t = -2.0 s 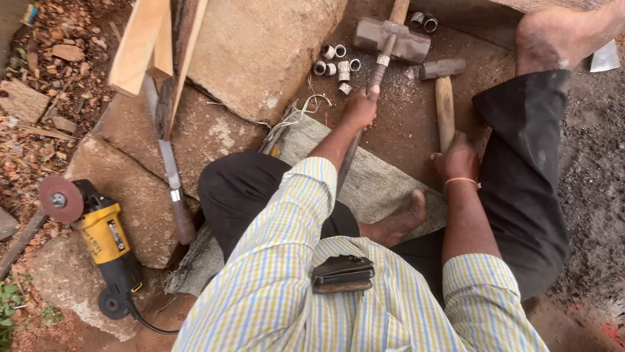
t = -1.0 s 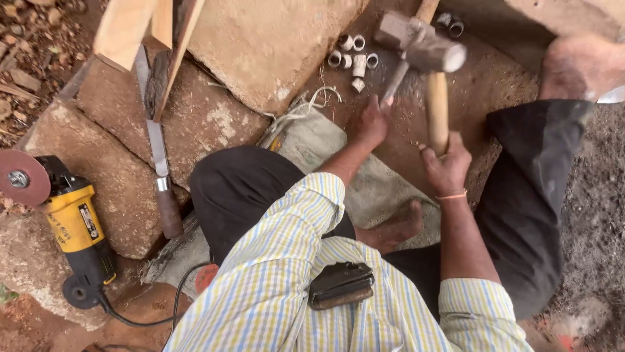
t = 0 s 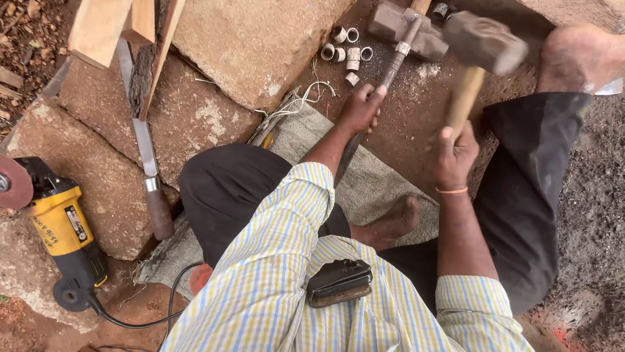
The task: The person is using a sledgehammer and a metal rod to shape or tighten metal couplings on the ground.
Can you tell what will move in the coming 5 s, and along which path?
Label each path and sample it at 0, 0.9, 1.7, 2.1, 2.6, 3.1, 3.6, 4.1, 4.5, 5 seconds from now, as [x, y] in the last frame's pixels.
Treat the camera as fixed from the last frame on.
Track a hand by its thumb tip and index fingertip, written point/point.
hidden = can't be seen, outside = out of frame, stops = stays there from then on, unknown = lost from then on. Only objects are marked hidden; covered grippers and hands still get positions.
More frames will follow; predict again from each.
small hammer with wooden handle: [465, 100] [479, 91] [441, 95] [427, 99] [439, 95] [428, 100] [446, 98] [454, 122] stops
metal rod: [372, 103] [374, 99] [376, 102] [374, 101] [378, 103] [375, 104] [377, 97] [365, 107] [382, 124] [389, 133]
short metal coupling: [402, 48] [405, 42] [409, 47] [403, 47] [411, 50] [409, 49] [408, 48] [401, 39] [422, 86] [580, 35]
left hand: [384, 88]/[380, 98] [384, 88]/[386, 91] [380, 87]/[383, 89] [374, 86]/[379, 92] [382, 85]/[385, 90] [391, 84]/[382, 96] [387, 87]/[387, 92] [391, 101]/[389, 91] [399, 141]/[392, 122] [396, 155]/[387, 133]
right hand: [444, 124]/[440, 130] [454, 122]/[447, 128] [431, 124]/[426, 134] [422, 121]/[427, 135] [429, 117]/[429, 132] [424, 121]/[432, 138] [439, 123]/[436, 134] [433, 119]/[457, 103] [429, 96]/[436, 82] [580, 40]/[587, 35]

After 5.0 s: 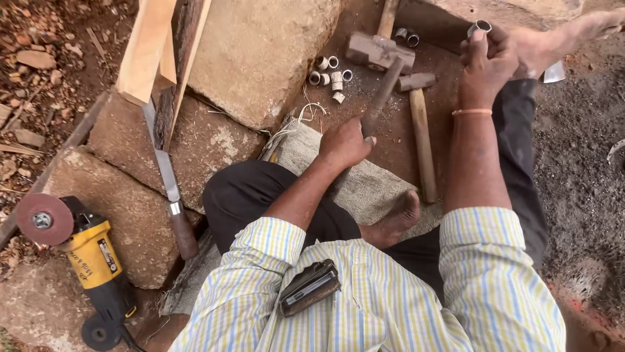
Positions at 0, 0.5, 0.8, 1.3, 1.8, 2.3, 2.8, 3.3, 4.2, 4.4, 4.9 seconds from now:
small hammer with wooden handle: [421, 127] [421, 127] [421, 127] [421, 127] [421, 127] [421, 127] [421, 127] [414, 112] [403, 96] [459, 86] [467, 75]
metal rod: [365, 127] [384, 124] [384, 132] [375, 135] [375, 134] [374, 135] [362, 116] [347, 124] [358, 119] stops
short metal coupling: [480, 28] [424, 44] stops
short whitish metal coupling: [338, 97] [338, 97] [327, 83] [436, 62] [417, 72] [408, 77] [397, 51] [370, 60] [367, 63] stops
left hand: [375, 143]/[364, 128] [375, 140]/[375, 119] [367, 150]/[371, 136] [377, 151]/[369, 135] [376, 155]/[372, 141] [381, 153]/[374, 136] [376, 107]/[358, 95] [356, 109]/[344, 111] [364, 112]/[357, 111] [368, 114]/[359, 116] [366, 111]/[358, 116]
right hand: [480, 29]/[484, 26] [397, 76]/[401, 71] [331, 91]/[343, 83] [455, 71]/[449, 64] [428, 74]/[433, 54] [418, 87]/[419, 74] [409, 133]/[426, 116] [412, 147]/[421, 132] [410, 135]/[415, 122] [436, 118]/[443, 112] [439, 111]/[446, 108]

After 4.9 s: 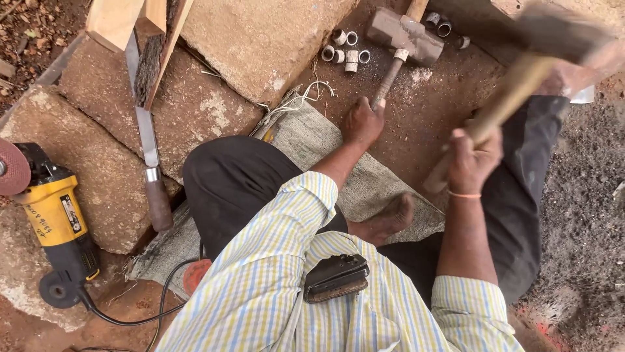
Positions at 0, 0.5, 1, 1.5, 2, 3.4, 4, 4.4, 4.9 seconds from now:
small hammer with wooden handle: [508, 100] [433, 104] [428, 101] [425, 103] [423, 110] [524, 121] [492, 114] [517, 118] [457, 116]
right hand: [461, 129]/[470, 127] [419, 145]/[425, 138] [417, 133]/[427, 137] [423, 135]/[429, 128] [411, 137]/[420, 143] [491, 151]/[479, 126] [462, 141]/[458, 127] [492, 146]/[491, 130] [448, 138]/[450, 139]

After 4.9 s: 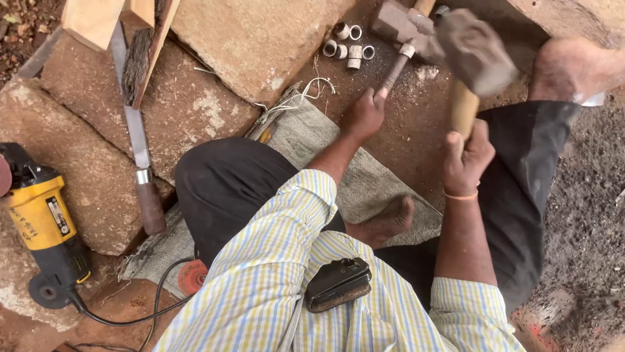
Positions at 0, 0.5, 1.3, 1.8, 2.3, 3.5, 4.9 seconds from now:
small hammer with wooden handle: [463, 108] [538, 105] [451, 106] [461, 113] [471, 114] [445, 93] [450, 97]
left hand: [379, 93]/[375, 96] [379, 99]/[370, 99] [392, 97]/[380, 103] [380, 98]/[375, 106] [382, 94]/[383, 107] [389, 93]/[378, 99] [372, 91]/[371, 95]
right hand: [451, 129]/[453, 131] [497, 134]/[492, 123] [428, 120]/[429, 125] [442, 133]/[438, 142] [449, 133]/[446, 125] [430, 120]/[429, 132] [433, 119]/[435, 113]

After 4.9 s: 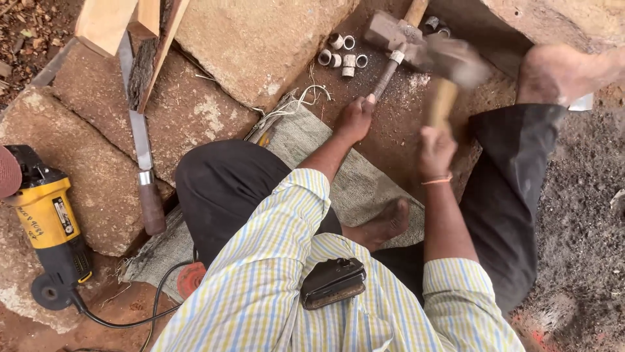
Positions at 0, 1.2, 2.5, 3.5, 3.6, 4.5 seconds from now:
small hammer with wooden handle: [441, 106] [455, 91] [513, 116] [518, 133] [448, 123] [548, 142]
left hand: [367, 101]/[366, 105] [371, 106]/[360, 107] [372, 103]/[371, 109] [379, 99]/[374, 106] [380, 101]/[371, 101] [386, 105]/[380, 110]
right hand: [425, 127]/[427, 121] [441, 121]/[436, 129] [455, 139]/[451, 132] [469, 154]/[467, 135] [428, 138]/[431, 136] [494, 158]/[488, 133]

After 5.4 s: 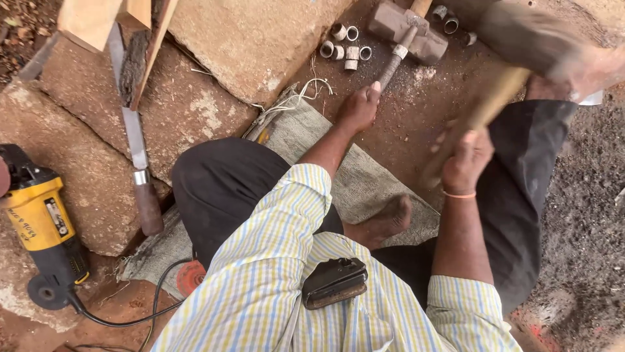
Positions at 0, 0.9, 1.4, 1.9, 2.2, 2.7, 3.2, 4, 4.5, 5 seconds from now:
small hammer with wooden handle: [496, 100] [433, 93] [428, 98] [423, 98] [544, 123] [512, 107] [557, 124] [435, 105] [548, 163] [548, 163]
metal rod: [369, 100] [370, 102] [372, 106] [368, 103] [370, 105] [375, 103] [373, 103] [369, 100] [392, 118] [412, 125]
left hand: [373, 92]/[373, 100] [376, 90]/[373, 95] [390, 98]/[373, 97] [375, 94]/[370, 93] [374, 91]/[373, 93] [383, 96]/[376, 95] [380, 96]/[378, 98] [381, 89]/[380, 97] [414, 128]/[396, 120] [433, 137]/[431, 127]
right hand: [473, 133]/[457, 126] [429, 119]/[419, 128] [427, 125]/[424, 127] [426, 122]/[423, 126] [503, 158]/[483, 127] [476, 134]/[463, 123] [506, 150]/[497, 122] [424, 124]/[420, 132] [443, 83]/[454, 75] [461, 95]/[469, 76]

